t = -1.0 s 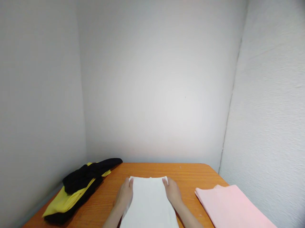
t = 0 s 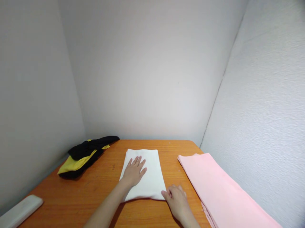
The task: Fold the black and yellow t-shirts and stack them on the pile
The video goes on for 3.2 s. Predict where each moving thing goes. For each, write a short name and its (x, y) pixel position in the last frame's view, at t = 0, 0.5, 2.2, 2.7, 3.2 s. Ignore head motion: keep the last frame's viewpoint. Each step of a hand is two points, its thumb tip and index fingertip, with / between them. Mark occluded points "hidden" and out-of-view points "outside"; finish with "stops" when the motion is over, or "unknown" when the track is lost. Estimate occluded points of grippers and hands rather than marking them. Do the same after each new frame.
white t-shirt: (144, 175) (144, 175) (147, 170) (177, 184) (202, 190)
left hand: (146, 169)/(145, 161) (144, 177)/(146, 168) (140, 155)/(137, 149) (160, 180)/(160, 173) (171, 166)/(168, 165)
right hand: (164, 191)/(168, 200) (151, 184)/(152, 176) unknown

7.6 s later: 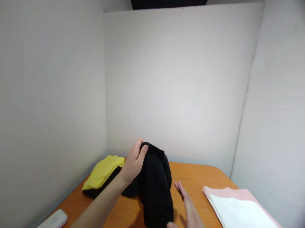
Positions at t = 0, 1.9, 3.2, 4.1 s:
black t-shirt with logo: (155, 184) (179, 177) (163, 205) (163, 205)
left hand: (148, 146)/(148, 151) (113, 111)/(111, 115) (156, 193)/(152, 182) unknown
right hand: (173, 220)/(181, 184) (262, 99)/(260, 110) (175, 204)/(180, 190) unknown

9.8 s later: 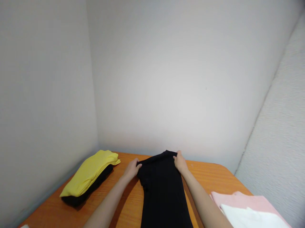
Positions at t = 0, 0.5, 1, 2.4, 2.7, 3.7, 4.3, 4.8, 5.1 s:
black t-shirt with logo: (163, 195) (162, 201) (163, 200) (162, 203) (162, 203) (160, 225) stops
left hand: (140, 165)/(139, 165) (139, 167)/(138, 167) (141, 162)/(138, 165) (135, 168)/(135, 166) (134, 166)/(135, 164) (152, 185)/(155, 171) (146, 192)/(150, 170) (157, 198)/(154, 183) (156, 199)/(154, 184)
right hand: (176, 158)/(176, 155) (153, 173)/(157, 165) (150, 174)/(150, 173) (147, 182)/(151, 179) (147, 185)/(149, 180) (151, 180)/(156, 165) (151, 178)/(157, 164) (158, 205)/(164, 187) (166, 214)/(170, 192)

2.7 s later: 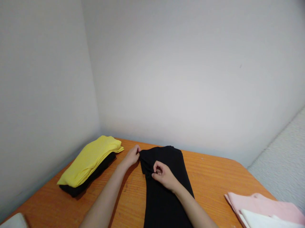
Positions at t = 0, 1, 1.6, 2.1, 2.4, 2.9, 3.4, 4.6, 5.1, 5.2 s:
black t-shirt with logo: (167, 192) (164, 211) stops
left hand: (138, 155)/(140, 153) (159, 177)/(161, 162) (152, 184)/(157, 160) (165, 192)/(161, 176) (164, 194)/(161, 176) outside outside outside outside outside
right hand: (153, 177)/(156, 173) (158, 172)/(163, 156) (158, 170)/(164, 155) (167, 201)/(172, 180) (176, 213)/(180, 187) outside outside outside (148, 187)/(145, 174) (147, 186)/(145, 173)

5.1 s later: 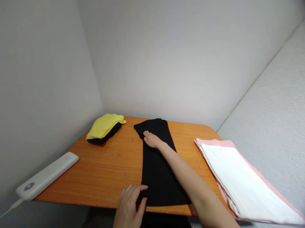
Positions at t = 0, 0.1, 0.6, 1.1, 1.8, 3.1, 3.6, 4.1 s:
left hand: (145, 197)/(147, 189) (146, 197)/(149, 191) (143, 203)/(145, 202) (144, 203)/(144, 198) (145, 204)/(146, 197) unknown
right hand: (146, 138)/(143, 133) (145, 138)/(143, 133) (141, 141)/(143, 133) (160, 156)/(157, 153) (196, 200)/(190, 197) unknown

